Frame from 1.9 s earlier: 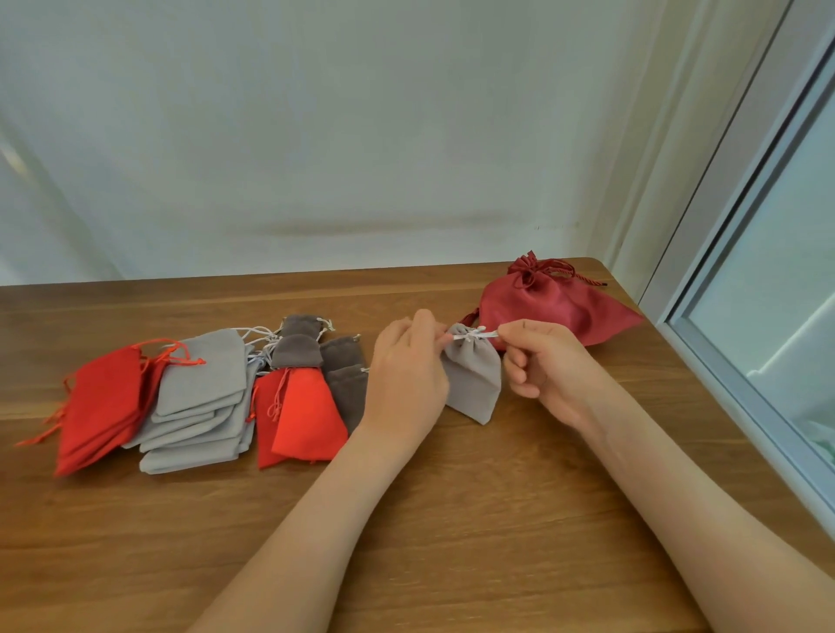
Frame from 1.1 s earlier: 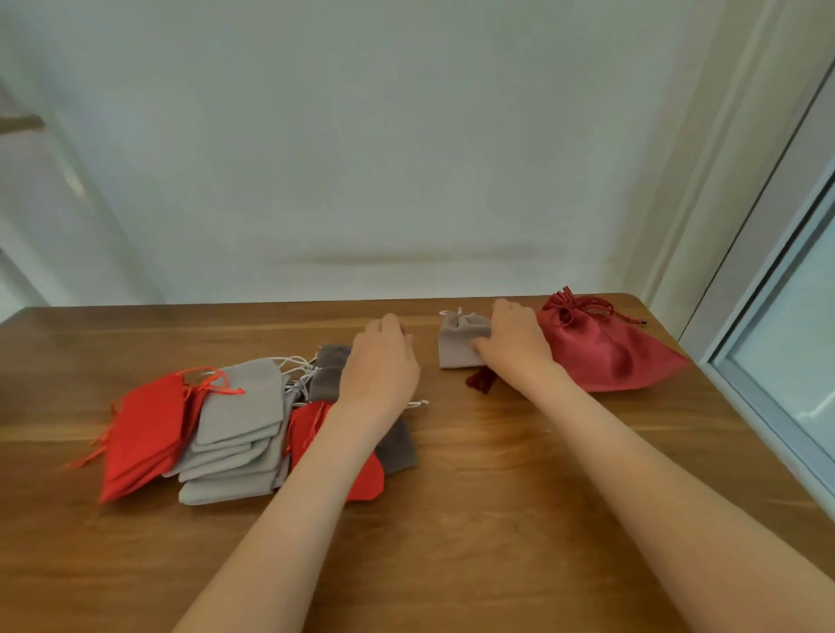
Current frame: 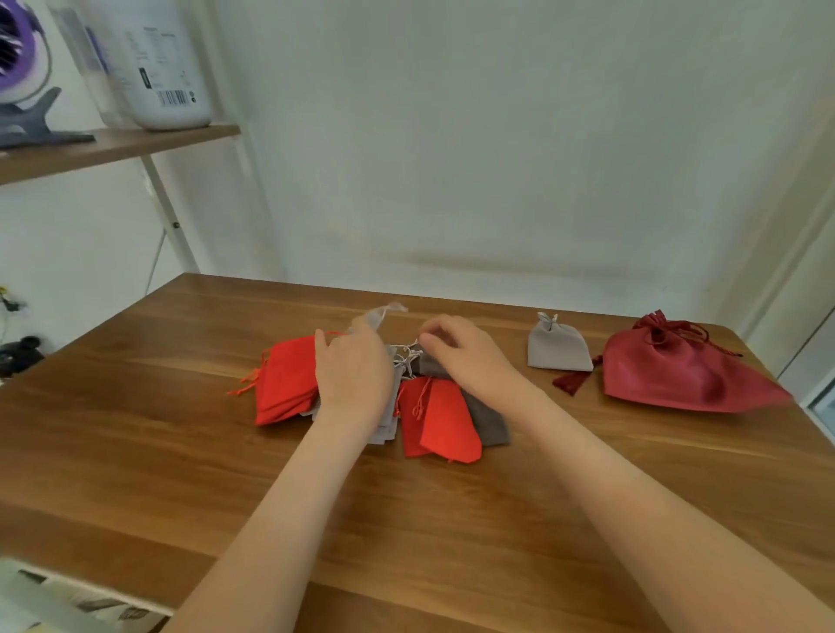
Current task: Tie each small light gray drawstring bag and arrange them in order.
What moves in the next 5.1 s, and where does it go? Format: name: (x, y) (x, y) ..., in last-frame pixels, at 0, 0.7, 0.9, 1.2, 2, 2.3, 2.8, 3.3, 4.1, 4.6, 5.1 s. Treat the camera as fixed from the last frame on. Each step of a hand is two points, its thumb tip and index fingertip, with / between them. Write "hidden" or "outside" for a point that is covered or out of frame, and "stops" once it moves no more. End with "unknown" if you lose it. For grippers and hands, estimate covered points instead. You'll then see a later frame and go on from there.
light gray drawstring bag: (369, 326) (572, 414) (569, 417) (574, 429) (565, 465) (564, 464) (571, 450) (566, 463) (555, 449) stops
left hand: (360, 337)/(363, 329) (536, 360)/(549, 344) (535, 357)/(544, 368) (526, 359)/(531, 371) (555, 370)/(563, 353) (556, 367)/(541, 365) (574, 387)/(566, 403) (564, 398)/(557, 416) (553, 377)/(556, 378) (556, 389)/(566, 404) (553, 379)/(558, 399)
right hand: (423, 334)/(415, 334) (595, 370)/(569, 366) (600, 361)/(567, 365) (622, 363)/(599, 370) (553, 395)/(546, 398) (559, 386)/(557, 391) (577, 376)/(571, 380) (569, 384)/(562, 365) (591, 372)/(587, 393) (565, 396)/(567, 383) (563, 391)/(562, 385)

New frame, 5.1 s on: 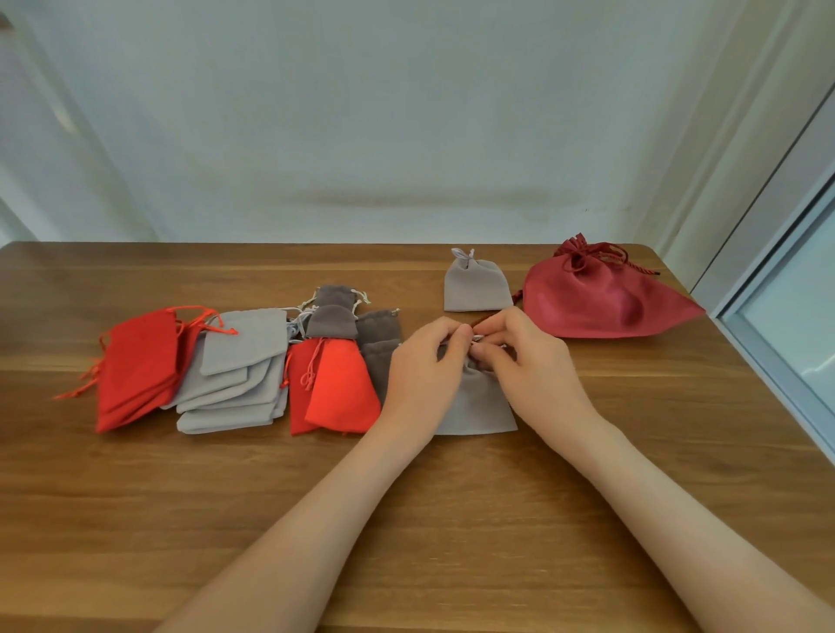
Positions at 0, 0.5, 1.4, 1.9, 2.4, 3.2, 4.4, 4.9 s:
light gray drawstring bag: (476, 401) (473, 405) (461, 408) (463, 414) (476, 405) (485, 359) (466, 308) (485, 306)
light gray drawstring bag: (244, 339) (244, 339) (244, 339) (244, 339) (244, 339) (244, 339) (244, 339) (225, 335)
left hand: (465, 326)/(472, 347) (469, 325)/(480, 350) (477, 339)/(481, 349) (462, 349)/(461, 352) (467, 326)/(459, 347) (462, 321)/(454, 328) (328, 317)/(326, 289) (256, 342)/(258, 333)
right hand: (475, 339)/(473, 332) (476, 335)/(480, 318) (472, 347)/(463, 362) (471, 345)/(462, 365) (482, 332)/(464, 344) (504, 317)/(491, 328) (473, 289)/(479, 262) (392, 318)/(387, 291)

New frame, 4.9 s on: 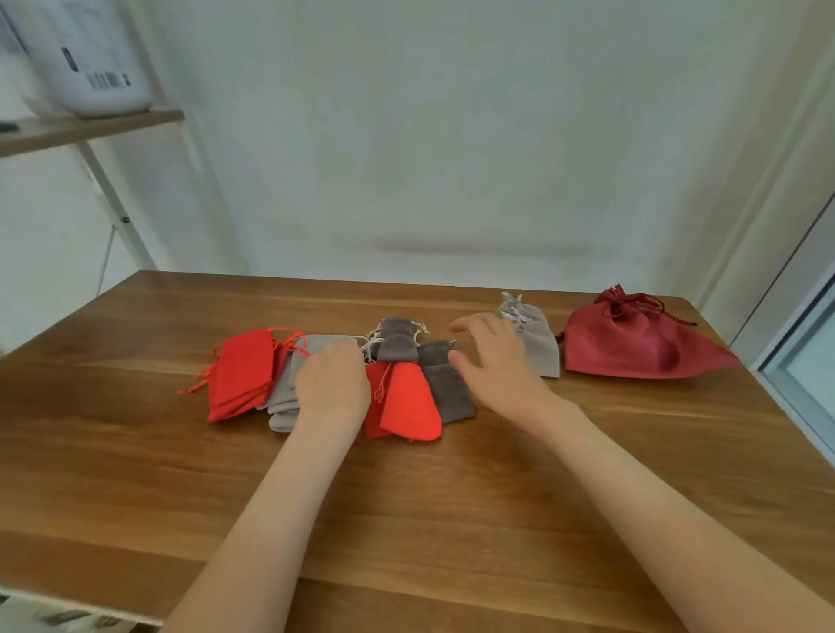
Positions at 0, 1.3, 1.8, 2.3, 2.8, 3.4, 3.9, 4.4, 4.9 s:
light gray drawstring bag: (316, 352) (533, 407) (530, 415) (562, 412) (564, 438) (547, 438) (534, 424) (543, 436) (538, 421)
left hand: (339, 360)/(340, 353) (499, 349)/(510, 359) (495, 347)/(503, 355) (504, 345)/(494, 374) (526, 361)/(514, 380) (514, 357)/(513, 344) (516, 356)/(533, 376) (536, 380)/(541, 387) (527, 355)/(543, 364)
right hand: (453, 347)/(448, 324) (560, 350)/(549, 344) (565, 354)/(552, 354) (636, 336)/(625, 340) (526, 379)/(522, 391) (530, 365)/(529, 380) (529, 358)/(517, 349) (537, 364)/(536, 364) (546, 374)/(540, 380)

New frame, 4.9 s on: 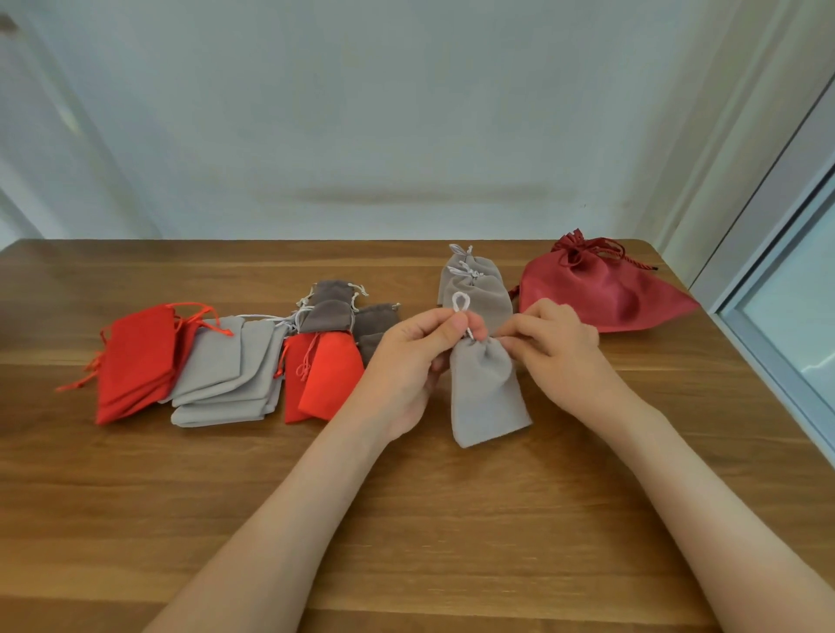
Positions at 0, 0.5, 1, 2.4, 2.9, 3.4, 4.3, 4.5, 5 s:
light gray drawstring bag: (485, 393) (478, 409) (495, 417) (489, 406) (479, 403) (487, 417) (498, 412) (495, 418) (486, 418)
left hand: (470, 318)/(488, 328) (469, 333)/(481, 355) (488, 343)/(493, 365) (469, 333)/(475, 353) (473, 319)/(483, 332) (471, 353)/(475, 354) (472, 350)/(479, 354) (470, 360)/(470, 363) (447, 377)/(450, 374)
right hand: (496, 336)/(491, 343) (487, 335)/(475, 349) (482, 345)/(479, 329) (480, 345)/(467, 331) (477, 340)/(466, 344) (468, 359)/(461, 366) stops

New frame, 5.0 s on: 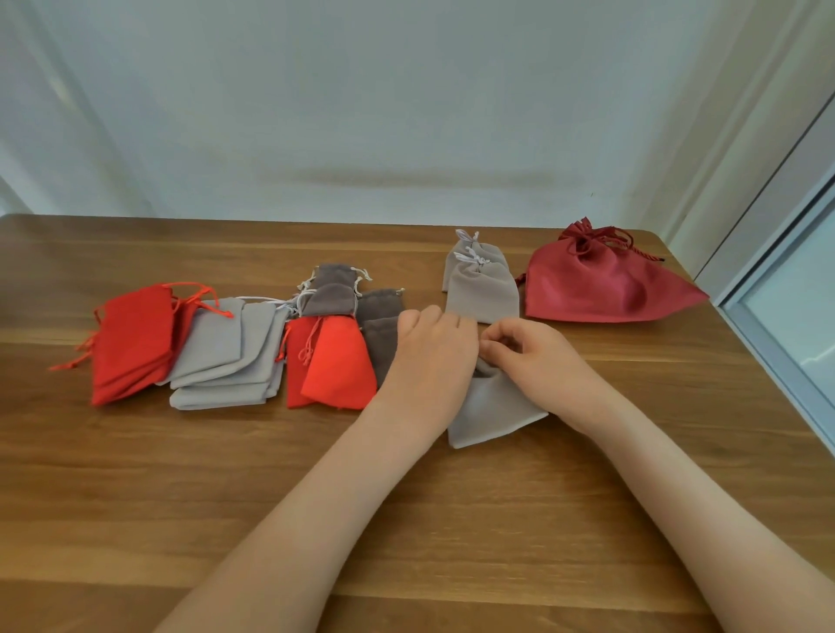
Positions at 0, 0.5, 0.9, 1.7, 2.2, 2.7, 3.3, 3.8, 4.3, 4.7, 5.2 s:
light gray drawstring bag: (492, 406) (493, 390) (486, 377) (482, 365) (484, 344) (487, 317) (486, 320) (497, 313) stops
light gray drawstring bag: (209, 339) (209, 339) (209, 339) (209, 339) (209, 339) (209, 339) (209, 339) (209, 339) (209, 325) (246, 310) (317, 306)
light gray drawstring bag: (252, 339) (252, 339) (252, 339) (252, 339) (252, 339) (252, 339) (252, 339) (252, 339) (252, 339) (252, 339) (278, 347)
left hand: (451, 364)/(456, 361) (466, 320)/(471, 334) (484, 300)/(474, 322) (444, 309)/(447, 318) (441, 294)/(436, 311) (457, 307)/(444, 276) (428, 316)/(438, 304) (275, 365)/(246, 346) (234, 344)/(215, 316) (266, 316)/(251, 293) (357, 335)/(361, 331)
right hand: (477, 340)/(472, 353) (491, 311)/(463, 330) (492, 311)/(489, 327) (502, 311)/(503, 329) (508, 292)/(510, 293) (506, 318)/(505, 300) (505, 323)/(508, 290) (412, 360)/(397, 313) (392, 370)/(380, 328) (393, 363)/(381, 328) (376, 366)/(350, 322)

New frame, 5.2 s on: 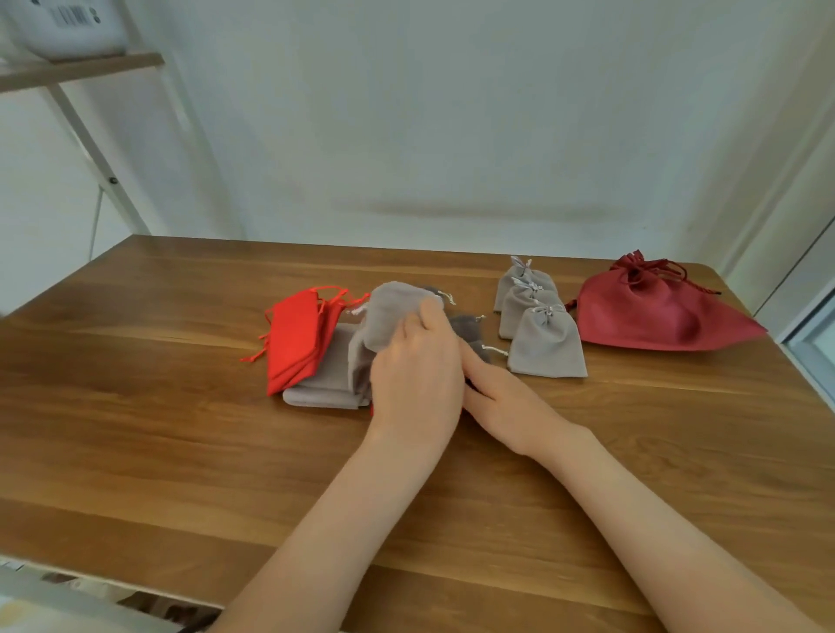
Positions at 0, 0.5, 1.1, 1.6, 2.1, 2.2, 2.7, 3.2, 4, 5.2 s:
light gray drawstring bag: (395, 318) (484, 336) (536, 331) (547, 381) (557, 390) (553, 393) (561, 395) (528, 431) (550, 416) (540, 400)
light gray drawstring bag: (364, 350) (389, 352) (353, 348) stops
left hand: (425, 345)/(429, 342) (488, 349)/(484, 360) (459, 365)/(457, 325) (512, 322)/(526, 334) (508, 326)/(507, 335) (500, 322)/(493, 328) (512, 343)/(490, 376) (542, 344)/(525, 364) (537, 340)/(548, 350) (534, 326)/(551, 328)
right hand: (439, 374)/(418, 335) (479, 326)/(465, 338) (545, 317)/(542, 293) (546, 365)/(521, 343) (598, 316)/(558, 327) (601, 318)/(566, 339) (626, 304)/(611, 301) (531, 370)/(525, 365) (547, 337)/(552, 345) (574, 347)/(572, 362)

